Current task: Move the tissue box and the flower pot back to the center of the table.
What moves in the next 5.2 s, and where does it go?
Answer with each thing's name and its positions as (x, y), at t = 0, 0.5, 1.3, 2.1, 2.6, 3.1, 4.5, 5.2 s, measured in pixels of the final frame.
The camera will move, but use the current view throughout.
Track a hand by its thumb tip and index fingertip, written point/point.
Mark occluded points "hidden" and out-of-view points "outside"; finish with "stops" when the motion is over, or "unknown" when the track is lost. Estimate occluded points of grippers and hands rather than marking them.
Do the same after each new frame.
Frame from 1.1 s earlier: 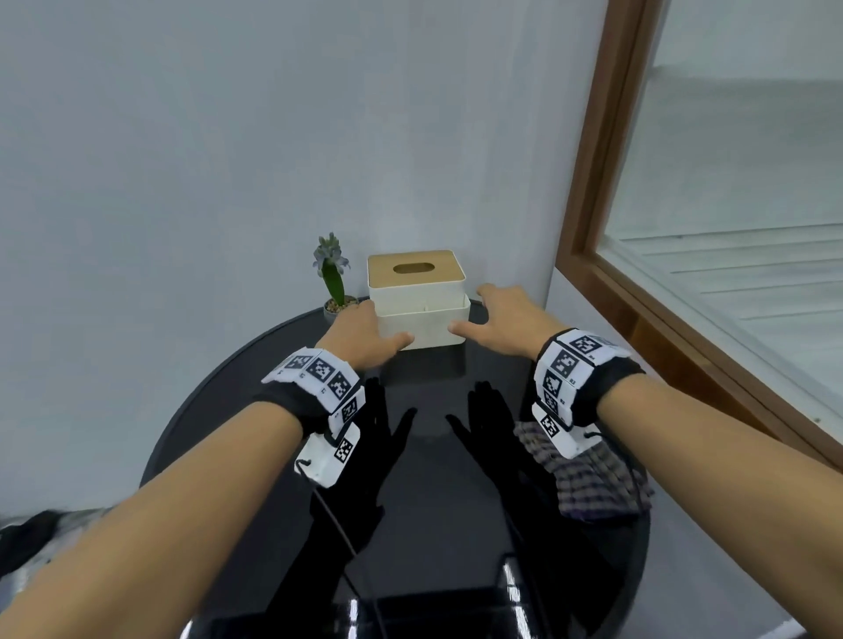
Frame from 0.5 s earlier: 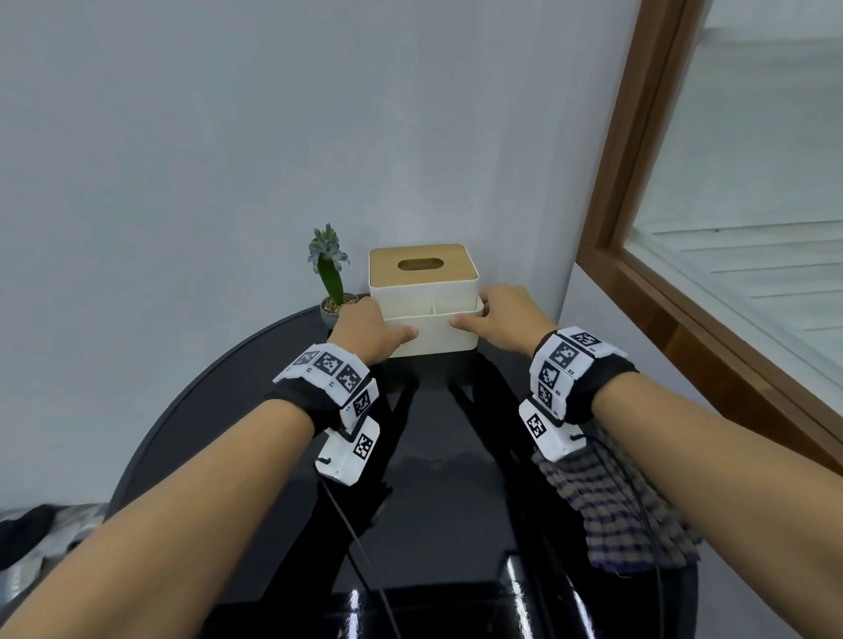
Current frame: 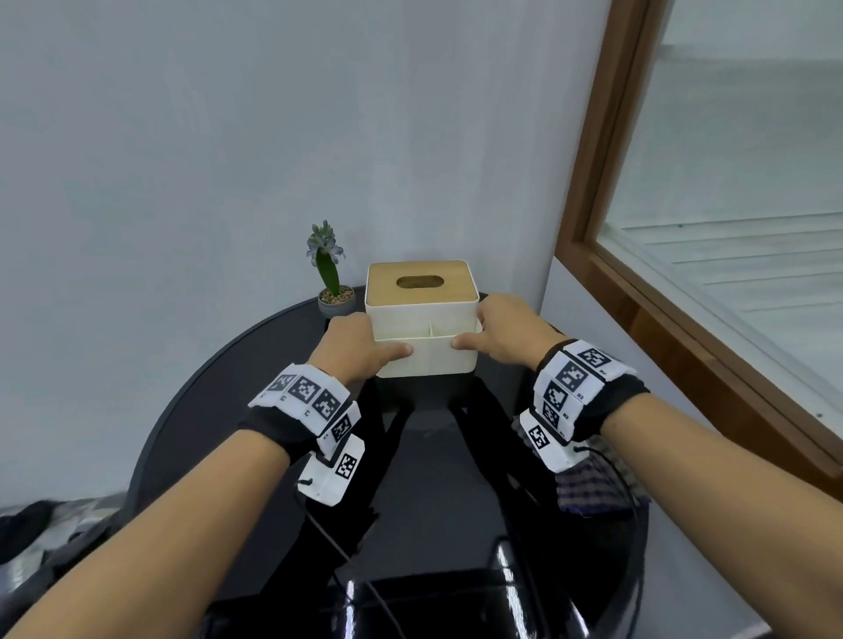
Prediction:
white tissue box with wooden lid: (423, 318) (445, 374) (445, 415) (445, 396) (442, 379) stops
left hand: (410, 343)/(390, 331) (422, 411)/(396, 390) (415, 470)/(385, 431) (414, 452)/(387, 412) (412, 433)/(389, 398) (405, 432)/(381, 393) (340, 319)/(319, 309) (353, 309)/(332, 305)
right hand: (449, 341)/(479, 333) (475, 410)/(512, 392) (494, 469)/(524, 445) (487, 452)/(502, 402) (486, 430)/(495, 383) (483, 421)/(497, 366) (385, 347)/(407, 303) (383, 350)/(402, 303)

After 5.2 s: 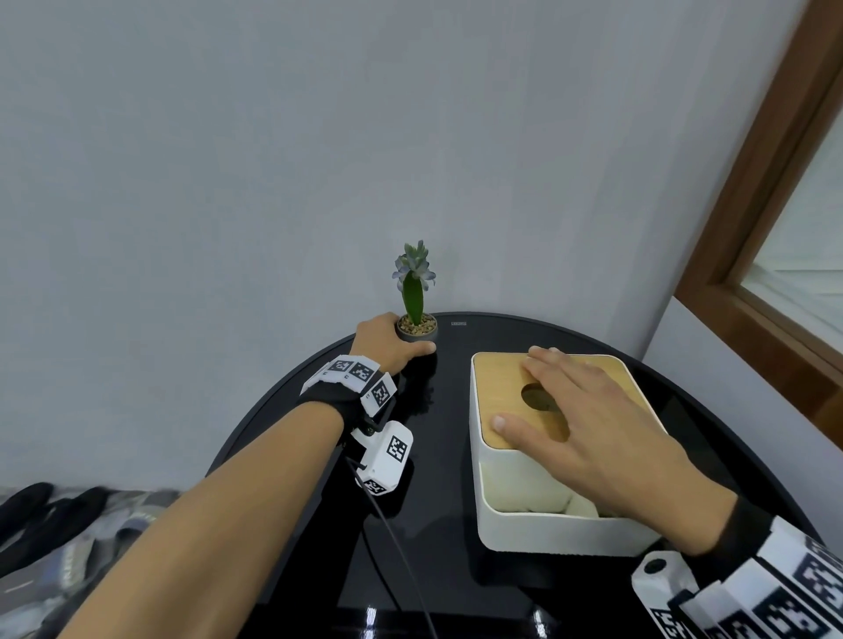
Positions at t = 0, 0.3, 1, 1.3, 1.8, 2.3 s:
small gray flower pot with blue flower: (416, 325) (413, 330) (406, 414) (421, 430) (423, 433) (424, 437)
left hand: (437, 343)/(410, 335) (431, 346)/(406, 333) (425, 445)/(403, 405) (438, 464)/(413, 421) (443, 469)/(416, 427) (448, 477)/(409, 428)
right hand: (500, 420)/(515, 353) (499, 418)/(517, 353) (508, 422)/(526, 370) (513, 418)/(530, 385) (531, 429)/(544, 385) (541, 441)/(562, 390)

